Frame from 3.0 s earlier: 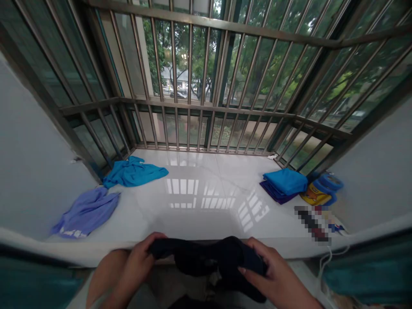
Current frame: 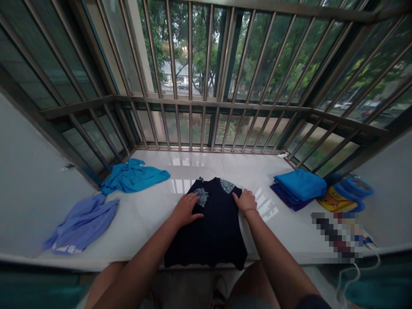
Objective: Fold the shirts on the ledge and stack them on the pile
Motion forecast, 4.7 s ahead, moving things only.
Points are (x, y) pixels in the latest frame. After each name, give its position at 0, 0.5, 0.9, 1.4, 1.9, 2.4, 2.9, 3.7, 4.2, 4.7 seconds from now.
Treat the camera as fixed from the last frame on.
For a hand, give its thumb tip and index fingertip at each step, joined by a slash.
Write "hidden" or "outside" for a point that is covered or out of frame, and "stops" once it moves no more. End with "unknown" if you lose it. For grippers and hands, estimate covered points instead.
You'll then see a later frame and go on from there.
navy T-shirt with patterned shoulders: (210, 223) (207, 223) (207, 222) (204, 221) (206, 221) (204, 222) (205, 231) (205, 233) (205, 235) (209, 243)
left hand: (201, 215)/(200, 198) (186, 194)/(186, 191) (183, 191)/(185, 193) (176, 189)/(176, 188) (191, 186)/(187, 186) (186, 190)/(189, 187) (184, 206)/(185, 200) (176, 236)/(179, 231) (169, 258)/(164, 271) (163, 254)/(169, 260)
right hand: (235, 193)/(242, 190) (233, 186)/(235, 186) (230, 188)/(233, 185) (229, 187)/(230, 184) (220, 185)/(221, 185) (226, 189)/(223, 186) (227, 209)/(224, 205) (237, 228)/(227, 223) (243, 254)/(246, 247) (256, 247)/(254, 247)

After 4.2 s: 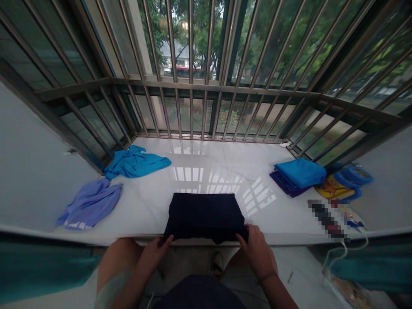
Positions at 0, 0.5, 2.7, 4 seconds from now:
navy T-shirt with patterned shoulders: (205, 216) (208, 224) (305, 158) (306, 169)
turquoise T-shirt with logos: (135, 163) (135, 163) (135, 163) (213, 216)
left hand: (172, 235)/(167, 246) (165, 231)/(171, 237) (172, 213)/(172, 204) (183, 238)/(186, 240)
right hand: (239, 233)/(242, 227) (252, 228)/(250, 228) (324, 152)/(328, 157) (232, 217)/(226, 209)

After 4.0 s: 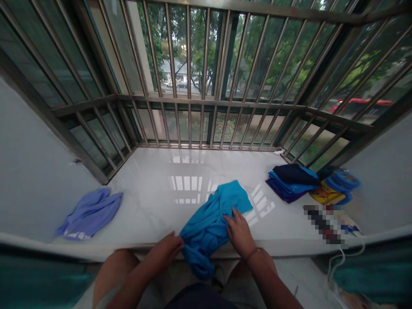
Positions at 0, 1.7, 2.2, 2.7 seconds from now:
turquoise T-shirt with logos: (211, 223) (225, 214) (198, 234) (161, 259)
left hand: (182, 247)/(185, 249) (181, 162)/(176, 161) (174, 226)/(179, 226) (143, 260)/(147, 255)
right hand: (230, 224)/(224, 216) (278, 226)/(288, 226) (214, 239)/(209, 232) (181, 255)/(183, 250)

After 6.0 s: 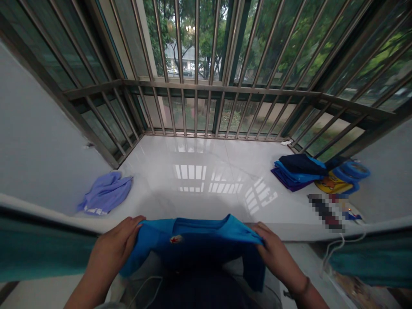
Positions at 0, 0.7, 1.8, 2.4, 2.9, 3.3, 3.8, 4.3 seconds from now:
turquoise T-shirt with logos: (196, 245) (213, 184) (207, 199) (204, 198) (212, 199) (204, 199) (209, 200) (213, 198)
left hand: (139, 229)/(144, 220) (179, 134)/(178, 127) (186, 182)/(190, 184) (188, 164)/(186, 163) (221, 180)/(223, 174) (223, 167)/(221, 170) (223, 167)/(221, 170) (224, 164)/(223, 164)

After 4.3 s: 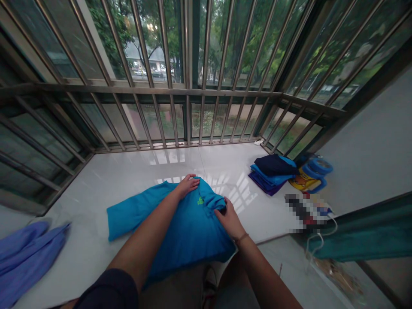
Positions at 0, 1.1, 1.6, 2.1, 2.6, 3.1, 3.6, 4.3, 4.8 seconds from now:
turquoise T-shirt with logos: (189, 225) (180, 227) (181, 228) (185, 231) (185, 232) (181, 231) (183, 233) (169, 233) (164, 236)
left hand: (198, 177)/(197, 177) (115, 239)/(107, 235) (118, 218)/(119, 221) (144, 251)/(148, 235) (139, 237)/(147, 225) (126, 253)/(138, 240) (171, 218)/(169, 205) (197, 219)/(197, 207) (195, 216)/(196, 217)
right hand: (215, 209)/(220, 197) (225, 221)/(226, 216) (202, 252)/(199, 240) (186, 232)/(187, 217) (178, 213)/(179, 214) (177, 234)/(180, 237) (189, 226)/(191, 229) (215, 197)/(215, 197) (201, 216)/(206, 213)

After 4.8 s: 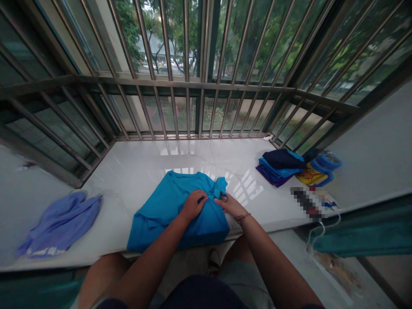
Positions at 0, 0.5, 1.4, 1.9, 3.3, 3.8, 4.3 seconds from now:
left hand: (206, 197)/(207, 198) (205, 196)/(206, 199) (210, 201)/(211, 193) (211, 202)/(212, 194) (211, 202)/(210, 203) (211, 203)/(210, 204) (213, 206)/(211, 203)
right hand: (212, 198)/(216, 196) (214, 251)/(212, 246) (225, 261)/(226, 262) (222, 202)/(225, 202) (220, 205)/(226, 201) (226, 203)/(230, 203) (224, 203)/(234, 204)

